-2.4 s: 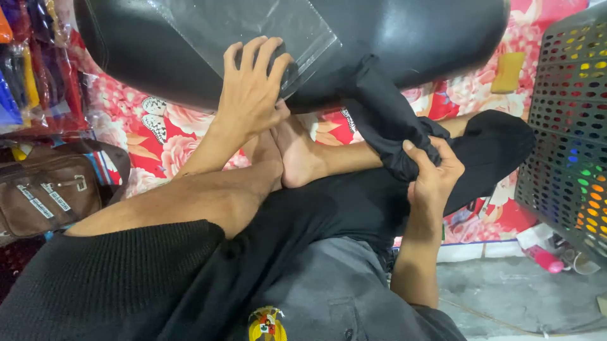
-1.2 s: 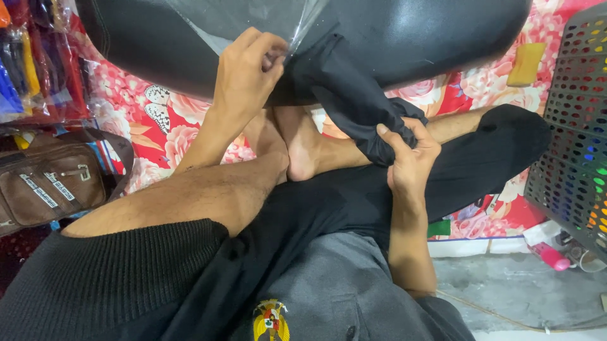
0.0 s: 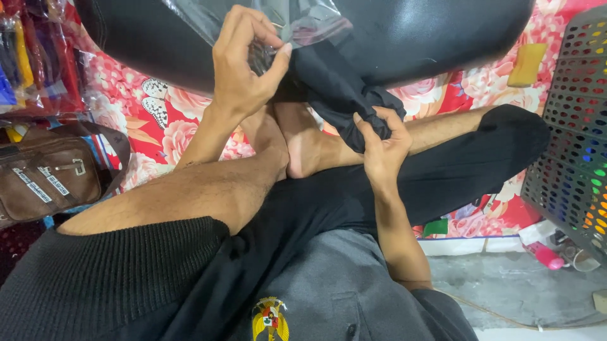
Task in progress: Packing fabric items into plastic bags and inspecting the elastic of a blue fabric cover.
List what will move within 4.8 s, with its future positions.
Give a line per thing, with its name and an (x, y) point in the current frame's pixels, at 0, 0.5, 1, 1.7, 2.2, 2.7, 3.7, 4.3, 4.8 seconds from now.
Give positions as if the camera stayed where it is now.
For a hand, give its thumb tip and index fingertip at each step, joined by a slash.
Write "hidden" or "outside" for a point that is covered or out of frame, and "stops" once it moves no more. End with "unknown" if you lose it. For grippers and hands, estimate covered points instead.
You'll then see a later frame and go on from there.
clear plastic bag: (266, 11) (264, 8) (252, 17) (248, 12) (253, 12) (257, 14) (272, 22) (287, 23) (287, 18)
black fabric cover: (340, 93) (345, 95) (343, 96) (340, 87) (337, 83) (335, 80) (312, 69) (300, 68) (300, 64)
left hand: (287, 43)/(274, 45) (304, 54)/(287, 59) (323, 75)/(310, 79) (305, 66)/(297, 69) (322, 76)/(308, 80) (323, 75)/(312, 82) (309, 111)/(306, 103) (308, 97)/(297, 93) (315, 103)/(265, 82)
right hand: (358, 116)/(363, 112) (361, 112)/(366, 112) (356, 110)/(363, 110) (355, 106)/(364, 105) (348, 102)/(355, 102) (343, 96)/(352, 90) (339, 104)/(388, 80) (322, 98)/(327, 91) (311, 114)/(323, 99)

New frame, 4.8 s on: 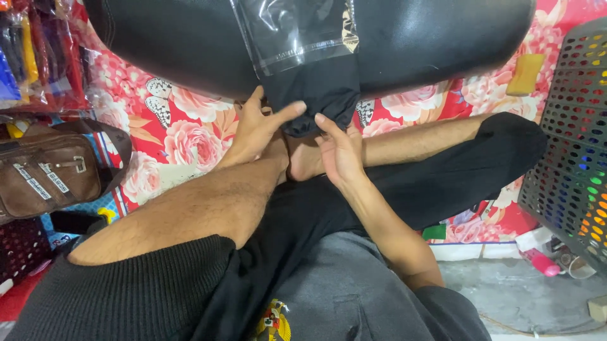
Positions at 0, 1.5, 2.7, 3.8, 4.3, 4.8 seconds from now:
clear plastic bag: (294, 21) (292, 6) (295, 5) (279, 9) (300, 5) (311, 12)
black fabric cover: (305, 66) (316, 65) (318, 64) (322, 70) (335, 66) (331, 55)
left hand: (319, 104)/(270, 83) (313, 74)/(329, 38) (319, 45)/(321, 37) (345, 43)/(365, 16) (365, 44)/(380, 21) (317, 63)/(328, 51)
right hand: (315, 115)/(327, 101) (321, 111)/(330, 95) (329, 102)/(339, 86) (335, 109)/(347, 98) (348, 105)/(358, 85) (340, 98)/(353, 88)

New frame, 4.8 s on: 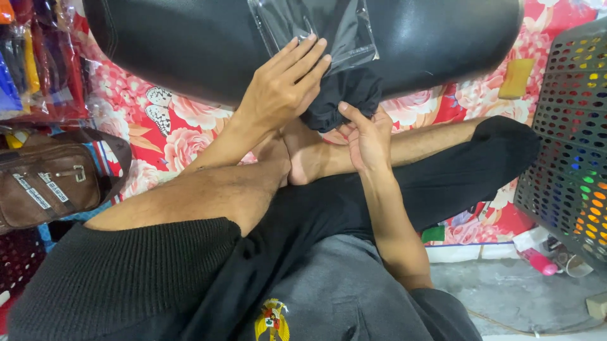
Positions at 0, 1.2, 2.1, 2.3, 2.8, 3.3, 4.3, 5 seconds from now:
clear plastic bag: (311, 21) (310, 28) (311, 43) (313, 43) (317, 44) stops
black fabric cover: (330, 62) (318, 50) (322, 70) (320, 66) (324, 65) (327, 61) (325, 53) (320, 39)
left hand: (317, 70)/(328, 58) (278, 45)/(267, 47) (307, 63)/(294, 46) (319, 85)/(298, 51) (283, 95)/(300, 63) (314, 83)/(303, 84) (306, 106)/(303, 115) (316, 130)/(290, 137)
right hand: (340, 104)/(352, 93) (333, 96)/(343, 90) (335, 124)/(344, 103) (340, 117)/(349, 96) (351, 114)/(351, 93) (339, 109)/(345, 95) (337, 104)/(350, 99) (337, 84)/(346, 72)

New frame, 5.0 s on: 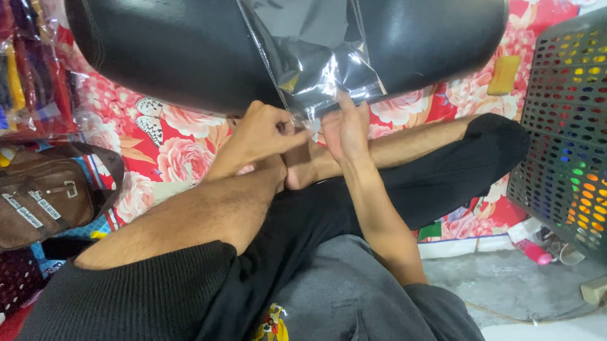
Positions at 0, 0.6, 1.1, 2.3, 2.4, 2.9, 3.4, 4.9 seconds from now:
clear plastic bag: (311, 47) (308, 38) (317, 33) (324, 33) (320, 32) (321, 33) (321, 31) (318, 38)
black fabric cover: (311, 43) (308, 36) (317, 31) (324, 26) (321, 25) (322, 27) (321, 25) (312, 30)
left hand: (310, 134)/(284, 142) (348, 89)/(367, 76) (361, 100)/(376, 79) (349, 133)/(366, 103) (334, 119)/(356, 102) (340, 124)/(359, 113) (320, 97)/(314, 61) (292, 82)/(284, 90)
right hand: (330, 87)/(338, 75) (336, 91)/(341, 70) (344, 83)/(348, 69) (347, 68)/(345, 69) (348, 70)/(347, 71) (349, 59)/(346, 75) (352, 52)/(333, 38) (329, 93)/(333, 100)

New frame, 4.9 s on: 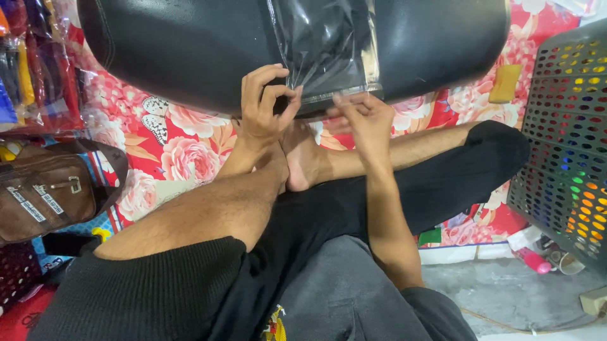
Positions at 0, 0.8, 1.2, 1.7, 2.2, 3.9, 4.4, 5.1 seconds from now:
left hand: (298, 85)/(290, 92) (308, 72)/(318, 38) (305, 75)/(314, 40) (348, 74)/(363, 33) (342, 83)/(371, 46) (342, 76)/(352, 53) (344, 77)/(355, 50) (338, 75)/(341, 48)
right hand: (334, 96)/(337, 103) (323, 93)/(334, 44) (316, 99)/(325, 45) (318, 97)/(330, 44) (368, 58)/(367, 33) unknown

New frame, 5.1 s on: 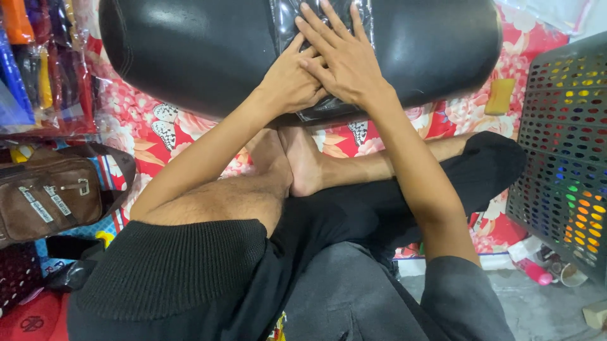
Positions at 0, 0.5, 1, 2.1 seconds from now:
clear plastic bag: (324, 51) (324, 51) (324, 51) (323, 19)
black fabric cover: (324, 44) (324, 44) (324, 44) (321, 8)
left hand: (339, 84)/(342, 60) (329, 83)/(346, 60) (361, 87)/(380, 43) (296, 69)/(285, 77)
right hand: (298, 60)/(296, 16) (291, 77)/(295, 24) (410, 54)/(406, 36) (352, 63)/(372, 61)

